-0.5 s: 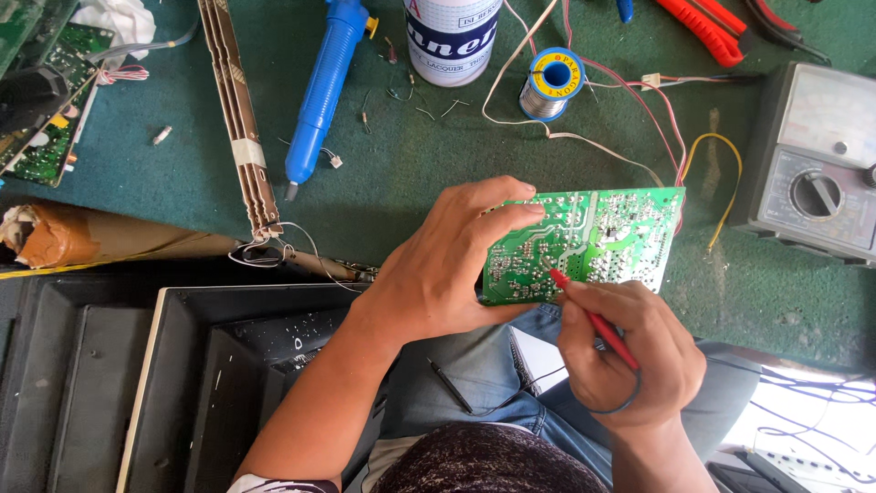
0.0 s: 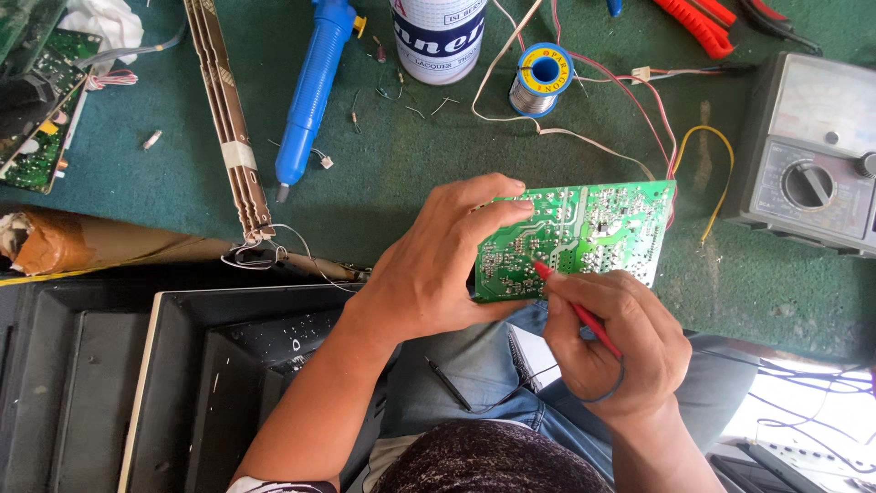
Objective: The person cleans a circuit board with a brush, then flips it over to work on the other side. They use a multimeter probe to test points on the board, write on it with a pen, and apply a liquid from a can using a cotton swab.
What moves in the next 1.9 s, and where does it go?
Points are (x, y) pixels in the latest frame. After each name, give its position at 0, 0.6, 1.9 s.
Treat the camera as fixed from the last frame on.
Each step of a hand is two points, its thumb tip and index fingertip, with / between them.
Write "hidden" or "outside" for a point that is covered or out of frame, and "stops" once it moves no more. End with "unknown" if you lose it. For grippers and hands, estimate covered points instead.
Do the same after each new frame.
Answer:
green circuit board: (572, 241) (573, 241) (590, 240)
red multimeter probe: (582, 314) (626, 346) (647, 391)
left hand: (534, 292)/(526, 211) (535, 295)/(525, 209) (558, 302)/(540, 181)
right hand: (560, 284)/(558, 282) (595, 319)/(611, 312) (621, 359)/(612, 353)

